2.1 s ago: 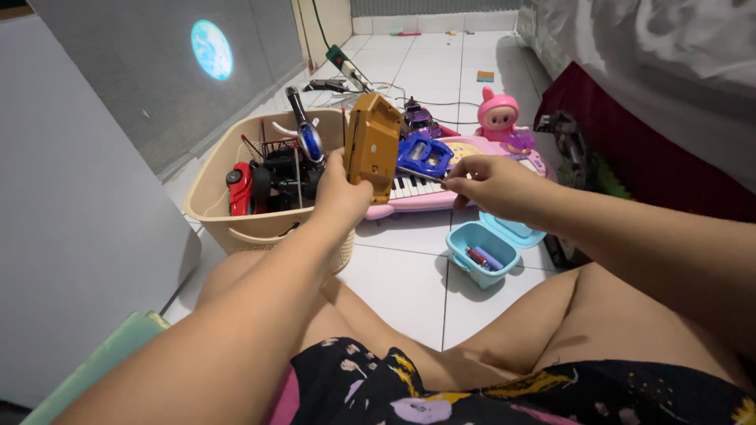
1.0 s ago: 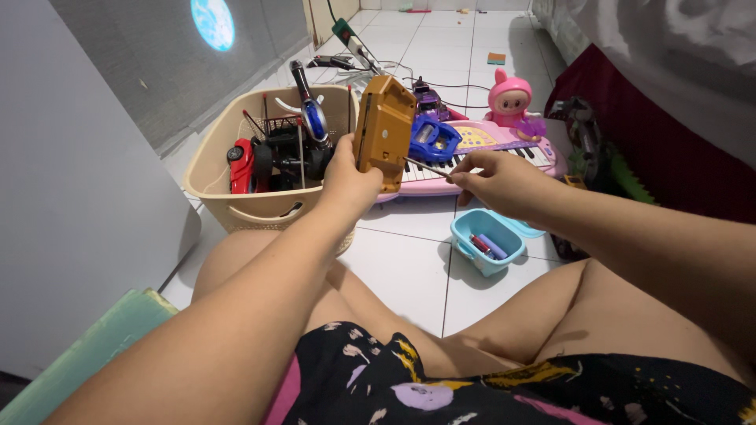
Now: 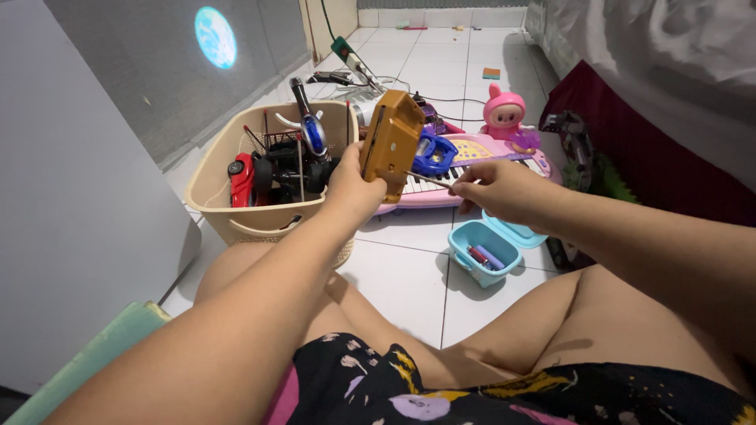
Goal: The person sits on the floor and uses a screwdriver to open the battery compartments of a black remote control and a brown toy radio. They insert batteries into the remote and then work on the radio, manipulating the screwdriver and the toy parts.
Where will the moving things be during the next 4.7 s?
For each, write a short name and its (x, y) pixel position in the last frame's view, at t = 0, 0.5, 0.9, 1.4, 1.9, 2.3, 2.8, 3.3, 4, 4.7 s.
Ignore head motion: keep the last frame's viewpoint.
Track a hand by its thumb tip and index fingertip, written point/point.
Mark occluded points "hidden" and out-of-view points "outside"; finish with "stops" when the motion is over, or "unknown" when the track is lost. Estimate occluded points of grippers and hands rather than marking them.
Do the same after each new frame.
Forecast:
brown toy radio: (392, 144) (394, 147) (395, 149) (395, 150) (396, 153) (399, 152) (403, 152) (404, 154) (411, 151) (419, 142)
left hand: (378, 181)/(371, 144) (378, 184)/(371, 148) (380, 186)/(372, 150) (381, 186)/(372, 150) (385, 187)/(375, 149) (386, 186)/(376, 148) (387, 189)/(377, 152) (391, 191)/(384, 154) (395, 187)/(387, 149) (402, 180)/(394, 141)

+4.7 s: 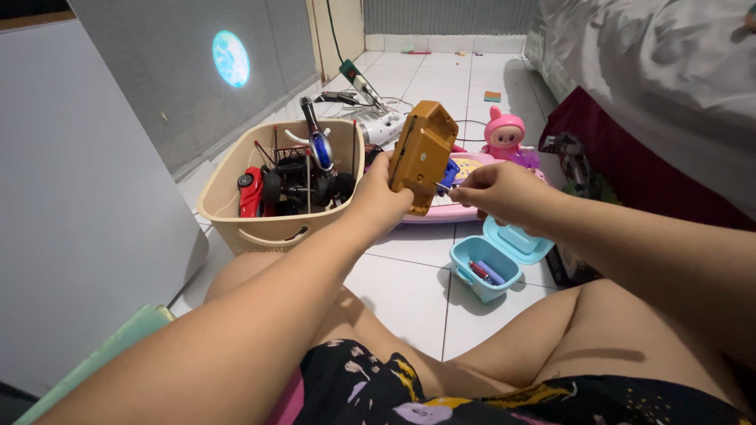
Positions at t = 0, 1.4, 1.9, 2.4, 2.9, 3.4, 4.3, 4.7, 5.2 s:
brown toy radio: (423, 156) (430, 156) (437, 156) (443, 158) (444, 155) (447, 159) (437, 168) (436, 173) (423, 157)
long screwdriver with dark green handle: (448, 190) (569, 259) (528, 252) (517, 243) (528, 228) (480, 160) (522, 236) (534, 213) (538, 238)
left hand: (406, 191)/(399, 155) (414, 192)/(407, 155) (426, 189)/(417, 155) (436, 190)/(424, 161) (439, 185)/(426, 159) (438, 189)/(430, 162) (428, 187)/(430, 180) (427, 179)/(427, 178) (426, 173)/(430, 173)
right hand: (451, 196)/(459, 205) (450, 197)/(461, 200) (451, 179)/(461, 186) (453, 182)/(464, 183) (460, 180)/(470, 181) (463, 187)/(466, 178) (449, 178)/(458, 184) (455, 179)/(461, 173) (452, 173)/(465, 186)

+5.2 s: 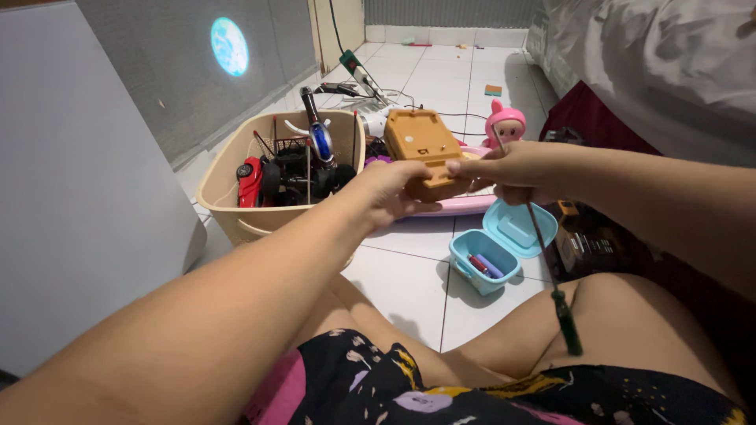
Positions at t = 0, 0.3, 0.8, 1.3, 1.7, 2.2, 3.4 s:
brown toy radio: (425, 151) (434, 156) (457, 206) (433, 166) (440, 166) (447, 167) (413, 176)
long screwdriver with dark green handle: (539, 234) (537, 230) (535, 222) (515, 241) (506, 240) (499, 233) (463, 214)
left hand: (428, 167)/(431, 167) (408, 127)/(413, 145) (439, 180)/(445, 212) (448, 182)/(449, 175) (457, 182)/(457, 170) (470, 175)/(469, 171) (393, 144)/(424, 169)
right hand: (454, 167)/(466, 181) (469, 164)/(475, 174) (468, 158)/(464, 170) (465, 147)/(463, 171) (459, 146)/(460, 163) (469, 146)/(474, 151) (511, 137)/(479, 184)

